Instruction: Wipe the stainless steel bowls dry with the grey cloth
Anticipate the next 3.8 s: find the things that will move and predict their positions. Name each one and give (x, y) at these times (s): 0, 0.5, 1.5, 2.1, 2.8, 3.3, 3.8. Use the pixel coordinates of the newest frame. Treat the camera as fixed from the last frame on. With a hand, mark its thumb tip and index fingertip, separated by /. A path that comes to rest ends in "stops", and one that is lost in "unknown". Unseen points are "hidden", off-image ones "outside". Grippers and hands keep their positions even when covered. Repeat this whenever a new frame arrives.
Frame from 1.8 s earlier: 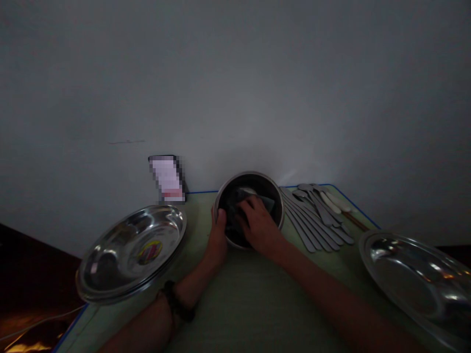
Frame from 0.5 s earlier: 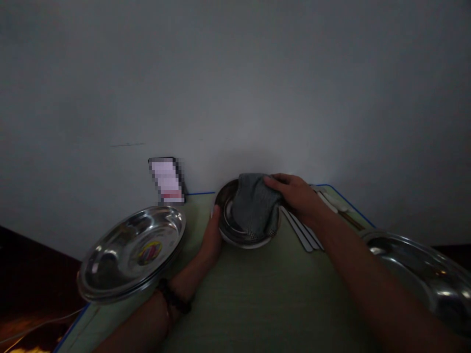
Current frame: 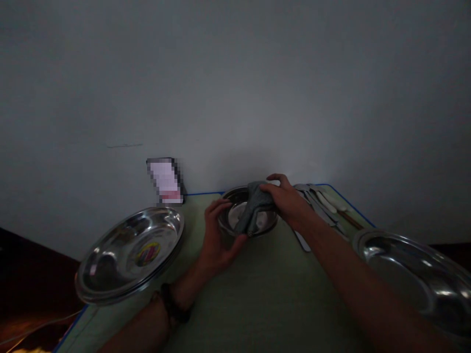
deep stainless steel bowl: (248, 212) (248, 212) (248, 212) (248, 212) (257, 216) (252, 214) (239, 210)
grey cloth: (256, 204) (231, 207) (224, 205) (241, 202) (252, 212) (246, 211) (266, 188)
left hand: (241, 229)/(229, 203) (233, 217)/(232, 213) (237, 221)/(225, 208) (217, 206)/(217, 205) (238, 221)/(235, 216) (236, 216)/(231, 199) (227, 215)/(217, 197)
right hand: (260, 185)/(265, 177) (236, 214)/(241, 209) (240, 212)/(229, 218) (252, 198)/(249, 195) (252, 205)/(246, 209) (235, 218)/(223, 211) (267, 180)/(255, 176)

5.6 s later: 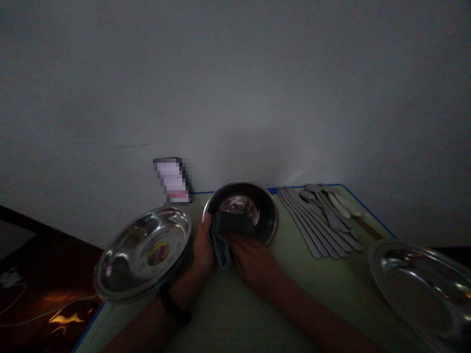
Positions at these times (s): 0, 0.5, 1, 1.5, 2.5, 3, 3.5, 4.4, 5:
deep stainless steel bowl: (241, 216) (254, 223) (252, 228) (252, 224) (255, 225) (262, 228) (256, 226) hidden hidden
grey cloth: (230, 233) (260, 218) (240, 225) (276, 217) (259, 229) (269, 215) (252, 222) (241, 236) (256, 207)
left hand: (208, 216)/(217, 213) (224, 217)/(230, 207) (221, 213)/(233, 211) (229, 215)/(230, 201) (227, 212)/(231, 204) (237, 219)/(240, 207) (234, 214)/(234, 203) unknown
right hand: (233, 255)/(222, 237) (265, 231)/(255, 208) (230, 249)/(221, 220) (270, 243)/(270, 245) (260, 255)/(248, 252) (266, 216)/(260, 207) (257, 226)/(238, 219) (241, 250)/(236, 231) (257, 211)/(268, 187)

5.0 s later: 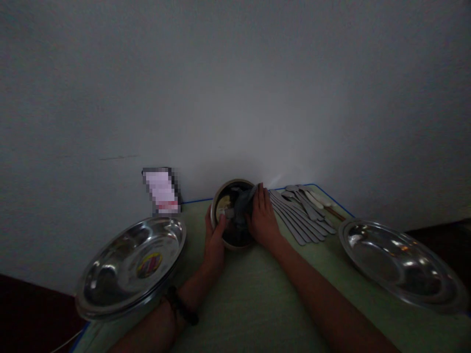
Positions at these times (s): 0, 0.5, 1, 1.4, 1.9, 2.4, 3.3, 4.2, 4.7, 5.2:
deep stainless steel bowl: hidden (243, 215) (244, 211) (245, 208) (247, 210) (236, 200) (244, 207) (234, 199) (242, 207) (240, 204)
grey cloth: (247, 207) (252, 190) (258, 196) (257, 209) (266, 203) (247, 208) (260, 206) (248, 218) (254, 213) (253, 214)
right hand: (247, 211)/(256, 188) (252, 187)/(257, 182) (258, 193)/(263, 192) (259, 201)/(264, 201) (270, 197)/(273, 194) (248, 203)/(251, 212) (267, 209)/(272, 187) (243, 211)/(253, 201) (252, 205)/(259, 200) (249, 208)/(256, 203)

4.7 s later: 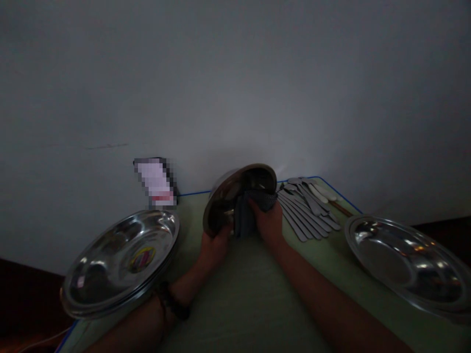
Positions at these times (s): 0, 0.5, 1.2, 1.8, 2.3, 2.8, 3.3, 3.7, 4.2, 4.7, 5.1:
deep stainless steel bowl: (240, 201) (238, 198) (240, 197) (245, 201) (247, 195) (250, 196) (243, 197) (246, 198) (253, 197) (248, 197) (239, 200)
grey cloth: (252, 208) (251, 208) (255, 204) (263, 202) (265, 199) (262, 199) (257, 202) (260, 202) (266, 198) (265, 197) (253, 203)
right hand: (250, 199)/(258, 194) (247, 203)/(255, 197) (252, 197)/(261, 193) (259, 194)/(268, 189) (264, 191)/(267, 191) (258, 193)/(263, 194) (252, 197)/(257, 196) (253, 197)/(254, 199) (260, 192)/(260, 196) (258, 193)/(261, 195) (246, 200)/(250, 198)

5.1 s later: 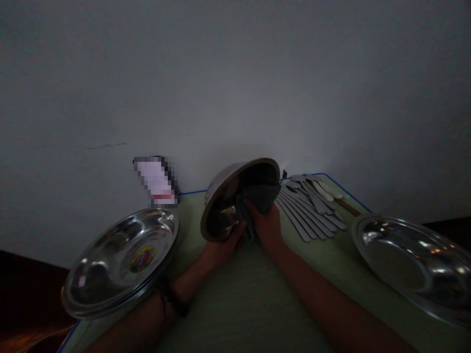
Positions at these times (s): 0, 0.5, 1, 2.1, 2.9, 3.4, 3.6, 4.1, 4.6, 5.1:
deep stainless steel bowl: (240, 198) (245, 197) (253, 198) (245, 193) (246, 194) (242, 192) (245, 193) (242, 192) (246, 194) (248, 190)
grey cloth: (255, 202) (261, 199) (268, 198) (264, 198) (265, 199) (262, 197) (264, 197) (259, 198) (269, 195) (269, 195)
left hand: (247, 222)/(242, 237) (245, 221)/(237, 240) (243, 220)/(241, 234) (237, 217)/(234, 208) (230, 210)/(233, 204) (238, 212)/(235, 206) (231, 211)/(230, 204) (237, 212)/(237, 232) (222, 208)/(217, 201) (223, 207)/(220, 206)
right hand: (247, 199)/(251, 196) (253, 196)/(256, 197) (257, 193)/(260, 194) (258, 193)/(259, 195) (257, 198)/(261, 199) (255, 196)/(260, 197) (259, 193)/(260, 196) (249, 197)/(258, 193) (262, 190)/(263, 192) (267, 190)/(264, 190)

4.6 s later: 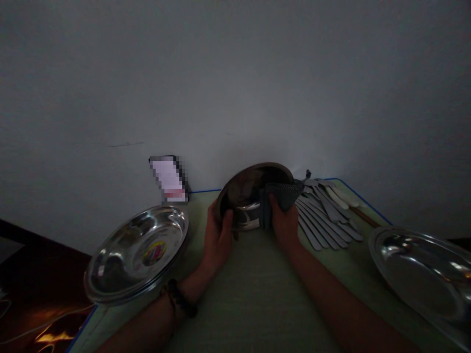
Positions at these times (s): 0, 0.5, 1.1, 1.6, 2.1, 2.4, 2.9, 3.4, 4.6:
deep stainless steel bowl: (255, 197) (257, 193) (260, 186) (254, 185) (249, 187) (255, 184) (257, 184) stops
left hand: (230, 210)/(226, 202) (232, 209)/(228, 207) (241, 213)/(237, 212) (246, 218)/(244, 219) (252, 224)/(250, 225) (247, 219)/(242, 223) (239, 214)/(233, 214) (240, 214)/(236, 211) (245, 216)/(239, 218)

